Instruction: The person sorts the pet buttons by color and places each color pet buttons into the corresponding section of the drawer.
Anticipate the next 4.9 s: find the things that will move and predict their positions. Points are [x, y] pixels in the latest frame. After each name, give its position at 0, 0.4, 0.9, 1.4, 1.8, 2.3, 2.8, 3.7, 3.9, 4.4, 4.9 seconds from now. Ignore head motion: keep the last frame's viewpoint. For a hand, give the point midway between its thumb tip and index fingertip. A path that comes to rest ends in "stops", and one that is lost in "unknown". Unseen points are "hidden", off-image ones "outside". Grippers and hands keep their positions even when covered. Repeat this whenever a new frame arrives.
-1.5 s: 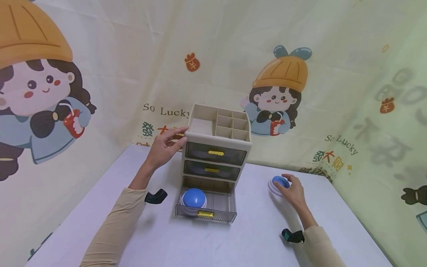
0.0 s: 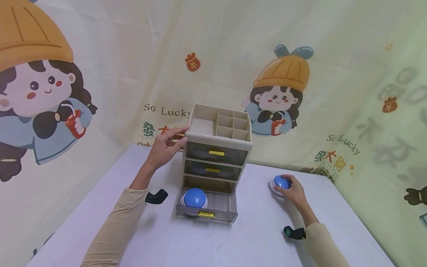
blue pet button with white base: [280, 184] [279, 183] [275, 183] [269, 185] [262, 186] [250, 188] [237, 191] [225, 194] [223, 194] [220, 201] [221, 200]
right hand: [280, 183] [278, 183] [274, 183] [266, 185] [259, 186] [247, 189] [234, 194] [220, 198] stops

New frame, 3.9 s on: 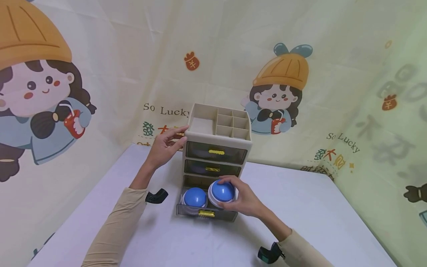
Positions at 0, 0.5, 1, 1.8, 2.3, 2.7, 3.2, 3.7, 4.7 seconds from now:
translucent drawer with yellow handle: [207, 206] [207, 206] [207, 206] [207, 206] [207, 206] [207, 206] [207, 206] [207, 204] [209, 189]
right hand: [218, 197] [219, 196] [220, 196] [211, 224] [203, 231] [203, 227] [205, 220] [206, 218] [208, 196]

